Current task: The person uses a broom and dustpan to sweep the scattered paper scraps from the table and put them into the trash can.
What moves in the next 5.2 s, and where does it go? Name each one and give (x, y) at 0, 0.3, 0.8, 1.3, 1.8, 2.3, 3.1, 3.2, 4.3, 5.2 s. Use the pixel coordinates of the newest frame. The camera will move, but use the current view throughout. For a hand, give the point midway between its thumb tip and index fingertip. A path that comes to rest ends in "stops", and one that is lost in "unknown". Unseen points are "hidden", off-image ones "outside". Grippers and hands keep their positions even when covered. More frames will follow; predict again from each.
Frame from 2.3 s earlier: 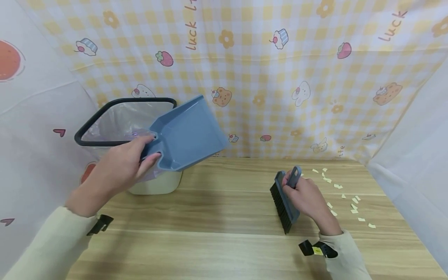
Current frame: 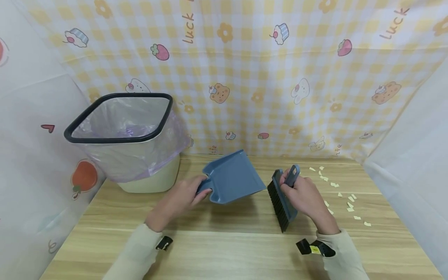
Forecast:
blue dustpan: (233, 179) (234, 183) (236, 193) (236, 202) (234, 205) stops
blue hand brush with black bristles: (282, 198) (282, 198) (281, 198) (281, 198) (281, 197) (282, 197) (282, 198) (282, 198) (333, 188) hidden
left hand: (205, 186) (208, 190) (212, 198) (212, 201) stops
right hand: (280, 185) (280, 185) (280, 185) (280, 185) (279, 185) (280, 184) (280, 185) (280, 185) (331, 177) unknown

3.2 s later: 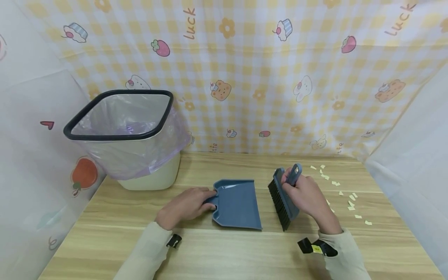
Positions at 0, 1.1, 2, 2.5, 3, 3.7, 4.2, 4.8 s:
blue hand brush with black bristles: (283, 197) (335, 187) hidden hidden hidden (318, 205) (330, 194) (321, 187)
bunch of pale yellow paper scraps: hidden (327, 210) (327, 210) (327, 210) (319, 207) (308, 203) (302, 203) (302, 203)
right hand: (281, 184) (332, 176) unknown

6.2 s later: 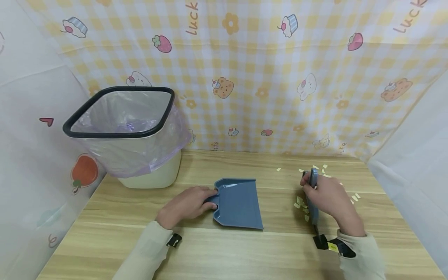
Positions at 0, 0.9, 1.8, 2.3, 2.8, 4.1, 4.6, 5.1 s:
blue hand brush with black bristles: (313, 201) (303, 189) (315, 191) (309, 198) (297, 205) (279, 199) (272, 199) (264, 201)
bunch of pale yellow paper scraps: (302, 206) (289, 204) (289, 206) (289, 206) (287, 206) (269, 205) (263, 205) (250, 207)
right hand: (302, 186) (294, 191) (304, 188) (296, 191) (283, 191) (270, 184) (265, 184) (262, 185)

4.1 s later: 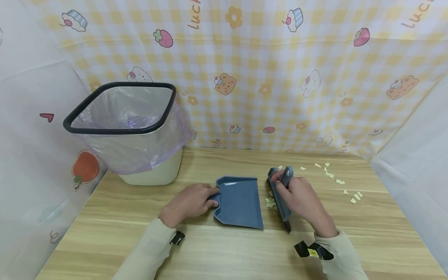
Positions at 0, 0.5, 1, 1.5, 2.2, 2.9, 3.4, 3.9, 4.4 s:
blue hand brush with black bristles: (281, 198) (274, 197) (266, 199) (267, 196) (279, 197) (278, 197) (274, 193) stops
bunch of pale yellow paper scraps: (271, 203) (264, 203) (252, 205) (247, 206) (245, 205) (245, 205) (245, 205) (245, 205) (244, 202)

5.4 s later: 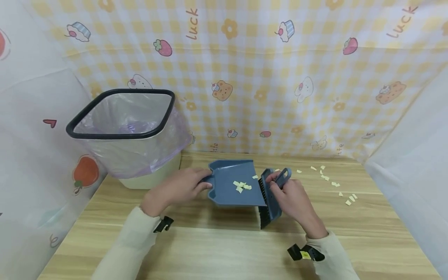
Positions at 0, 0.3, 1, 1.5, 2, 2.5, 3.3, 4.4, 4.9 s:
blue dustpan: (234, 184) (233, 177) (227, 153) (209, 133) (171, 114) (127, 108) (104, 102) (121, 99) (119, 104)
bunch of pale yellow paper scraps: (242, 186) (241, 180) (237, 156) (220, 135) (183, 115) (143, 109) (115, 108) hidden hidden
left hand: (209, 182) (206, 176) (198, 148) (176, 129) (134, 113) (88, 110) (62, 103) (85, 92) (85, 99)

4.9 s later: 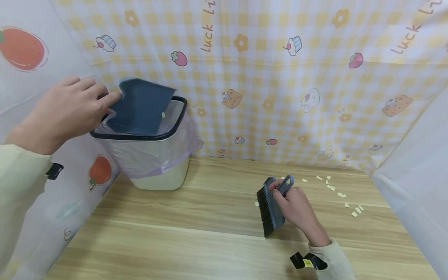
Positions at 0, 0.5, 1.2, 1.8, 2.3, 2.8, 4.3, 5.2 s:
blue dustpan: (139, 108) (137, 108) (139, 105) (136, 92) (142, 93) (162, 104) (228, 187) (227, 209)
left hand: (110, 103) (109, 100) (106, 101) (101, 92) (98, 101) (125, 108) (198, 182) (202, 201)

